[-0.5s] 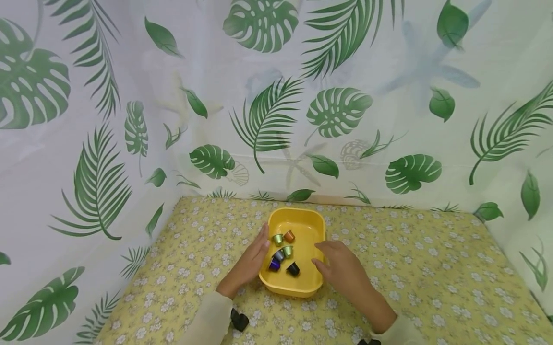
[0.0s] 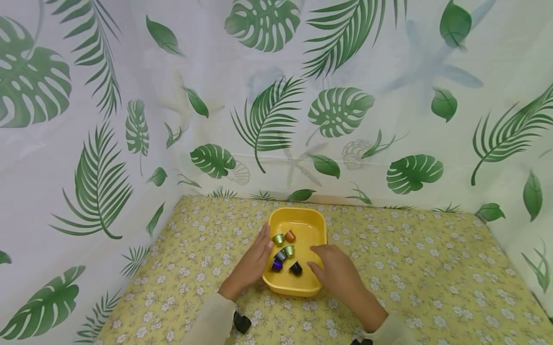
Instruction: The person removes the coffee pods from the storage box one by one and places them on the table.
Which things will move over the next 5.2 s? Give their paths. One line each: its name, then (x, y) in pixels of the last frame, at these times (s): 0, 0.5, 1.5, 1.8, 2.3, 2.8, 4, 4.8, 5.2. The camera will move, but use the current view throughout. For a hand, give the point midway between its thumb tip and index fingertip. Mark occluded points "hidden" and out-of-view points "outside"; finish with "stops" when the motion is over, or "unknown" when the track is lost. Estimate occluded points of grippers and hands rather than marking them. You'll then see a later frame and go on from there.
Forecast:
black coffee pod: (296, 269) (296, 269) (296, 271) (295, 272) (294, 271) (294, 270) (311, 247) (322, 238) (327, 235)
right hand: (314, 249) (306, 255) (300, 264) (298, 263) (297, 266) (297, 265) (312, 241) (324, 233) (327, 230)

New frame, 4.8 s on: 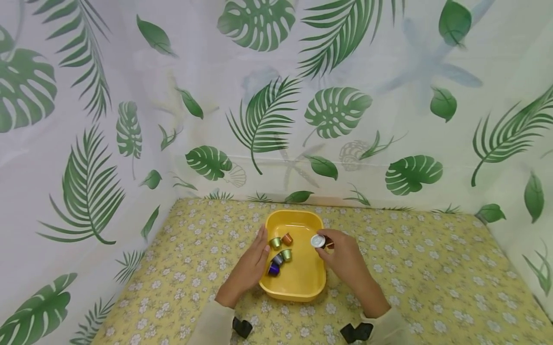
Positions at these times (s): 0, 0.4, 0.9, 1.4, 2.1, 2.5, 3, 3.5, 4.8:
black coffee pod: (320, 241) (325, 238) (333, 234) (341, 236) (343, 240) (343, 244) stops
right hand: (321, 235) (325, 232) (333, 228) (341, 228) (343, 232) stops

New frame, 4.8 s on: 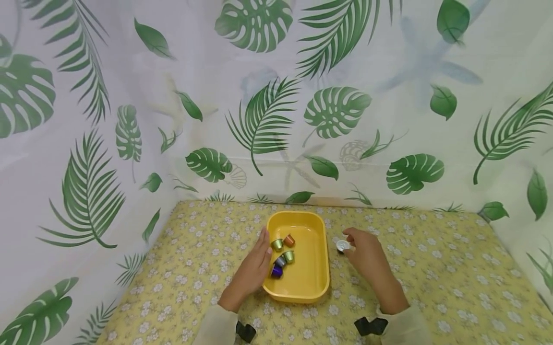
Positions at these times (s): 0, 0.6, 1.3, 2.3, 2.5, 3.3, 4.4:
right hand: (345, 236) (317, 240) (303, 242) (296, 244) (294, 244) (294, 249) (293, 250)

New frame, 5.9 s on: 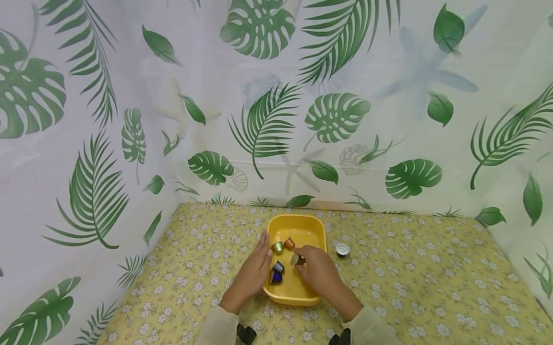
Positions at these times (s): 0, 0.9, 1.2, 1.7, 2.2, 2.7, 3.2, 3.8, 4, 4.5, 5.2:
light green coffee pod: (297, 260) (301, 263) (305, 261) (311, 258) (326, 257) (338, 253) (349, 249) (356, 248) stops
right hand: (301, 252) (306, 254) (309, 253) (316, 252) (328, 251) (339, 246) (349, 243) (354, 240) (355, 240) stops

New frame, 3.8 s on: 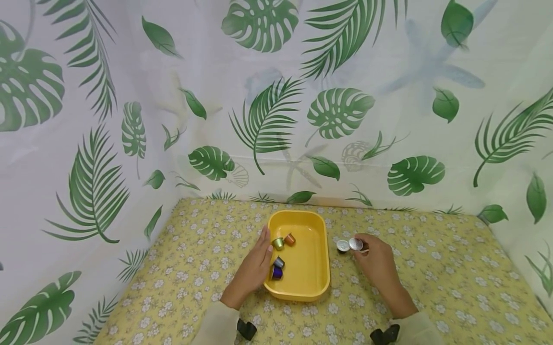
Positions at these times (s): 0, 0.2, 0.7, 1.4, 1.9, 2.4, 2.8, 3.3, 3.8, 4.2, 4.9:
right hand: (355, 237) (356, 237) (358, 239) (359, 239) (359, 240) (359, 241) (366, 243) (366, 242) (348, 244) (336, 243) (314, 248)

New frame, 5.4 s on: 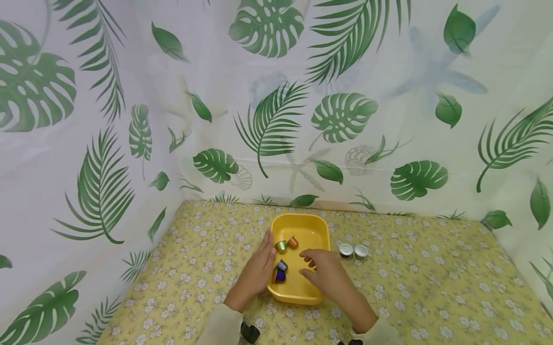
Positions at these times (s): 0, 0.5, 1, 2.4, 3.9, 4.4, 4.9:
purple coffee pod: (280, 276) (280, 276) (280, 276) (280, 274) (286, 271) (295, 267) (303, 263)
right hand: (305, 258) (295, 261) (289, 265) (280, 269) (290, 263) (299, 259) (307, 255)

